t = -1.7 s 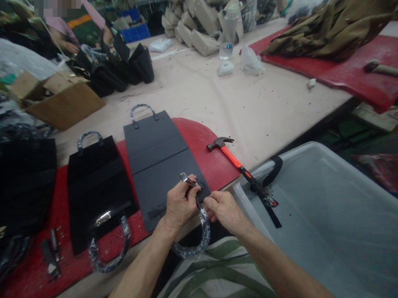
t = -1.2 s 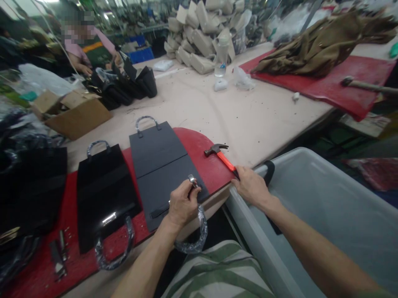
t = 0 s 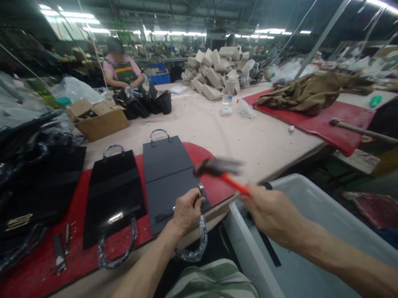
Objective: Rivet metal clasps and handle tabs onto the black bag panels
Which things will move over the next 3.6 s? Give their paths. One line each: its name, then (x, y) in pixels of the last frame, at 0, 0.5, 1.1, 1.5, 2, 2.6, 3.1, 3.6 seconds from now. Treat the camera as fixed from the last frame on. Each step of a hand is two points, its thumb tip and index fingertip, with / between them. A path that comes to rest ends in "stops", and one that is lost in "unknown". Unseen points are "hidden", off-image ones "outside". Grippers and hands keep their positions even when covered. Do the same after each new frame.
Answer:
orange-handled claw hammer: (240, 182) (237, 191) (232, 191) stops
pronged metal punch: (201, 190) (201, 189) (165, 177) (146, 179) (148, 182) stops
left hand: (201, 198)/(203, 199) (201, 197)/(203, 197) (175, 178)/(177, 183) (150, 185)/(144, 192) (163, 216)/(161, 216) (145, 218)/(148, 212) (146, 218)/(150, 212) (154, 219)/(156, 210)

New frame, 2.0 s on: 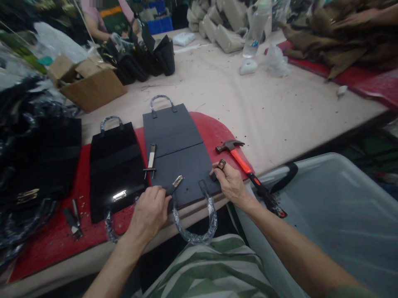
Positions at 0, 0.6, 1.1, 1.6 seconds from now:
left hand: (169, 197)/(166, 197) (149, 199)/(152, 193) (149, 200)/(154, 193) (158, 202)/(160, 193)

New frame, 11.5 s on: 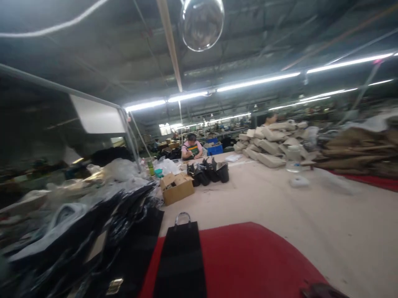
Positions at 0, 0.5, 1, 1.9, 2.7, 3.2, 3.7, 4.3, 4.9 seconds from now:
pronged metal punch: hidden hidden hidden outside outside (172, 294) outside outside outside
black bag panel with handles: (182, 263) (182, 263) (182, 263) (182, 263) (237, 279) (240, 290) (242, 291) (239, 292) (240, 296)

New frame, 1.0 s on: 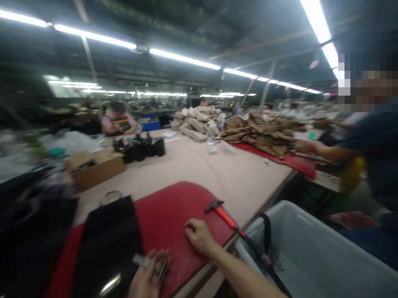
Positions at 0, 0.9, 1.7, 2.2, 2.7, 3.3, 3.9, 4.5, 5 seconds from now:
pronged metal punch: hidden outside (82, 279) (106, 258) (103, 264) stops
black bag panel with handles: (109, 247) (109, 247) (168, 218) (173, 222) (173, 221) (173, 222) (177, 221) (158, 231) (159, 223)
right hand: (188, 228)/(183, 231) (142, 292)/(136, 273) (192, 293)/outside outside (212, 277)/(209, 268) (202, 272)/(205, 269) (202, 252)/(199, 250) outside/(153, 285) outside/(162, 263)

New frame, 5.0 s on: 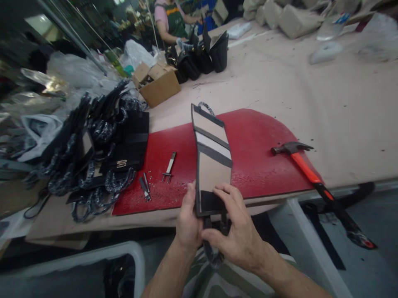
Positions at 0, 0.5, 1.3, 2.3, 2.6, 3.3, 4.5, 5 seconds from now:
pronged metal punch: (170, 166) (170, 166) (170, 166) (215, 176) (218, 177) (216, 170) (225, 168) (228, 175)
left hand: (193, 183)/(210, 179) (230, 191)/(234, 186) (175, 168)/(172, 171) (231, 183)/(227, 180) (233, 183)/(230, 180) (232, 177)/(229, 175) (231, 175)/(234, 172) (233, 181)/(235, 176)
right hand: (204, 230)/(212, 191) (237, 195)/(237, 207) (241, 196)/(239, 196) (239, 199)/(233, 198) (239, 198)/(232, 196) (241, 197)/(236, 200) (234, 189)/(233, 192) (264, 198)/(259, 201)

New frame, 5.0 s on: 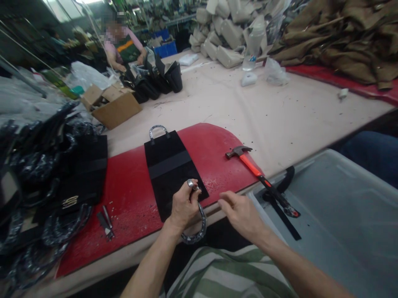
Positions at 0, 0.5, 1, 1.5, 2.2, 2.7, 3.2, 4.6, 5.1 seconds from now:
orange-handled claw hammer: (261, 176) (262, 177) (262, 166) (267, 187) (245, 181) stops
pronged metal punch: (192, 185) (195, 186) (195, 183) (195, 184) (194, 184) (155, 177) (131, 190) stops
left hand: (197, 190)/(198, 185) (197, 191)/(200, 187) (197, 191)/(200, 189) (197, 191)/(200, 190) (197, 191)/(199, 190) (166, 178)/(168, 178) (134, 196)/(132, 198) (164, 216)/(173, 209) (127, 216)/(134, 208)
right hand: (222, 199)/(219, 203) (256, 178)/(257, 177) (252, 165)/(251, 177) (250, 183)/(254, 194) (219, 184)/(216, 174) (204, 198)/(197, 185) (203, 196)/(196, 186) (192, 201)/(193, 197) (192, 196)/(192, 190)

